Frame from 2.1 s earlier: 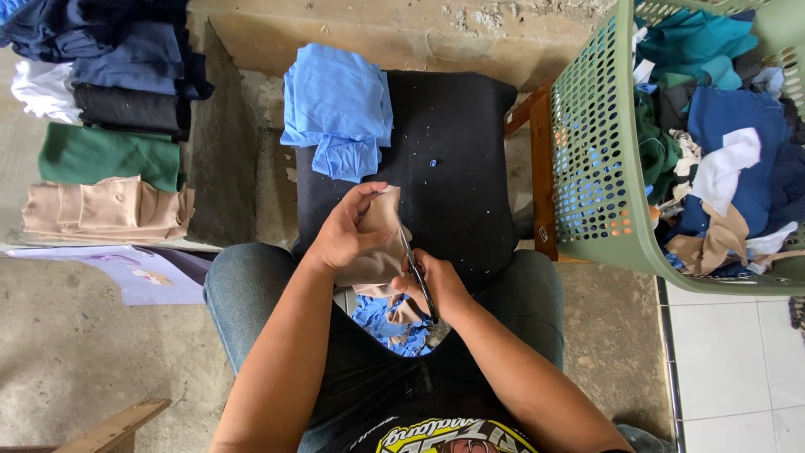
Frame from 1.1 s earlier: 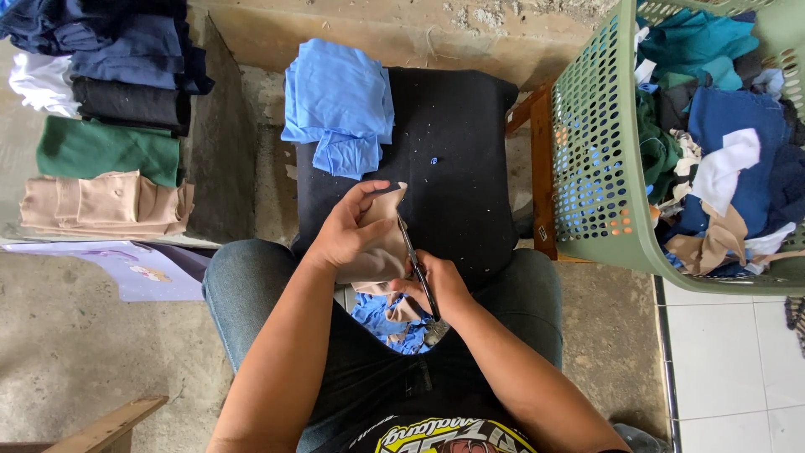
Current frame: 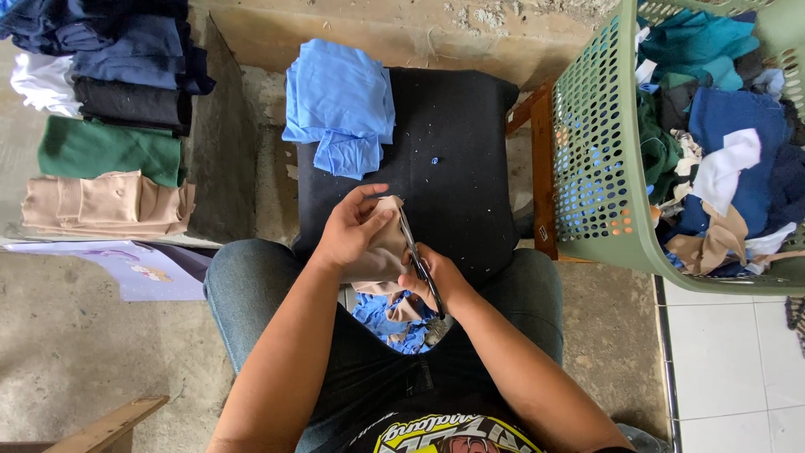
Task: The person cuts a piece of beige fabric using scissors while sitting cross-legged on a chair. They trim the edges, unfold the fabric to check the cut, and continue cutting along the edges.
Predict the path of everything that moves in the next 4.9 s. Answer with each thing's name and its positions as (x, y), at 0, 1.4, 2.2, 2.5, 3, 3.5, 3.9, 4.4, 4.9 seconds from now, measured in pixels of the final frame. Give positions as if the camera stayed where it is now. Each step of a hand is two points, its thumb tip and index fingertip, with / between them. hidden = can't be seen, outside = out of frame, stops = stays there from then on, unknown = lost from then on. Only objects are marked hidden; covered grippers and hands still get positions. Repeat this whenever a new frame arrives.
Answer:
beige fabric piece: (381, 245) (376, 253) (375, 256) (373, 259) (369, 262) (366, 264) (365, 264) (364, 256) (354, 258)
black-handled scissors: (418, 259) (414, 263) (414, 265) (416, 263) (418, 266) (417, 266) (417, 265) (427, 253) (464, 219)
left hand: (389, 216)/(387, 187) (388, 224)/(388, 230) (390, 231)/(390, 234) (390, 223)/(396, 220) (390, 230)/(398, 228) (388, 229)/(403, 229) (387, 230)/(405, 228) (375, 227)/(403, 214) (344, 209)/(357, 198)
right hand: (393, 282)/(402, 266) (391, 280)/(401, 273) (386, 290)/(406, 278) (390, 300)/(404, 275) (399, 304)/(407, 274) (395, 296)/(409, 275) (391, 295)/(410, 280) (398, 279)/(416, 264) (458, 238)/(475, 218)

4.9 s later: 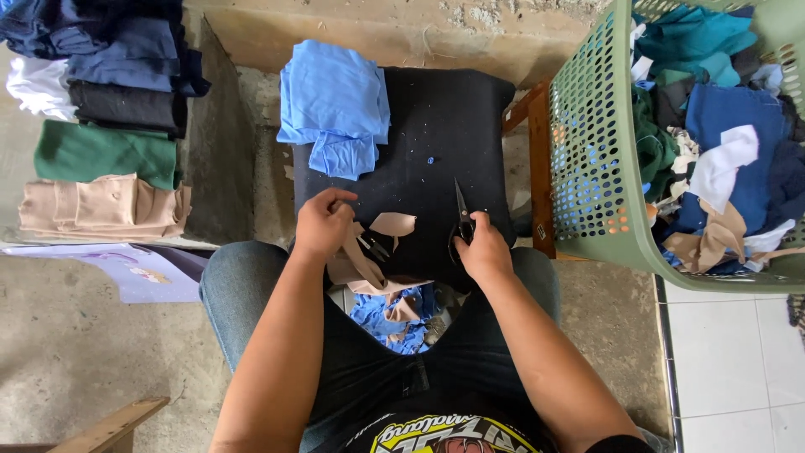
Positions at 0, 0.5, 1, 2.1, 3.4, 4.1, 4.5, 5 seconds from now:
beige fabric piece: (353, 260) (356, 264) (356, 261) (393, 247) (392, 254) (401, 253) (402, 247) (393, 246)
small beige fabric offcut: (394, 225) (393, 225) (417, 280) hidden hidden hidden hidden hidden
left hand: (342, 212)/(355, 200) (350, 214)/(360, 207) (350, 211)/(364, 198) (356, 242)/(364, 253) (357, 265)/(359, 254) (367, 245)/(357, 245) (374, 251)/(373, 248) (366, 248)/(365, 242)
right hand: (458, 239)/(475, 219) (395, 236)/(412, 200) (422, 296)/(421, 283) (412, 246)/(410, 247) (426, 273)/(425, 256) (420, 274)/(435, 248) (437, 244)/(442, 246) (419, 267)/(442, 199)

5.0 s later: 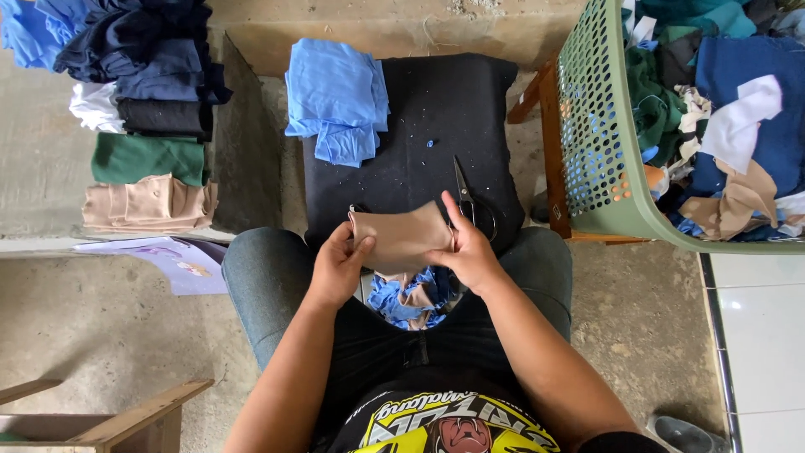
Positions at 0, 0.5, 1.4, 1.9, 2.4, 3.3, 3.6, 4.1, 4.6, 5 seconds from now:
left hand: (372, 238)/(372, 233) (368, 247)/(357, 224) (376, 253)/(369, 237) (371, 248)/(364, 233) (367, 237)/(371, 233) (381, 260)/(374, 223) (374, 249)/(373, 221) (375, 252)/(370, 220) (372, 247)/(374, 237) (383, 261)/(373, 240)
right hand: (427, 257)/(448, 189) (447, 248)/(438, 230) (440, 251)/(439, 234) (447, 234)/(450, 218) (449, 229)/(459, 220) (432, 255)/(440, 213) (432, 256)/(437, 213) (439, 254)/(442, 215) (437, 262)/(443, 219) (437, 261)/(441, 241)

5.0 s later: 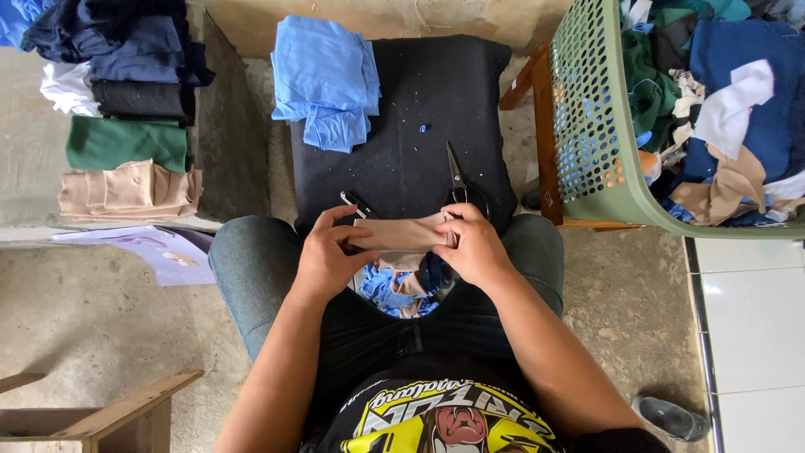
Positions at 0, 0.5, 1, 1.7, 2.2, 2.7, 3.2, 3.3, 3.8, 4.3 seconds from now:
beige fabric piece: (400, 237) (403, 239) (404, 229) (411, 240) (411, 238) (410, 232) (409, 252) (410, 249) (418, 248) (414, 254)
left hand: (378, 251)/(368, 230) (363, 238)/(360, 218) (379, 248)/(376, 214) (374, 227)/(374, 201) (381, 232)/(378, 212) (383, 240)/(382, 224) (372, 232)/(368, 213) (371, 232)/(372, 215) (388, 248)/(390, 238) (371, 230)/(375, 222)
right hand: (433, 252)/(437, 231) (446, 227)/(444, 216) (432, 252)/(431, 211) (445, 220)/(442, 204) (445, 227)/(445, 206) (443, 245)/(439, 221) (443, 227)/(436, 216) (444, 222)/(436, 219) (442, 246)/(439, 234) (447, 234)/(439, 227)

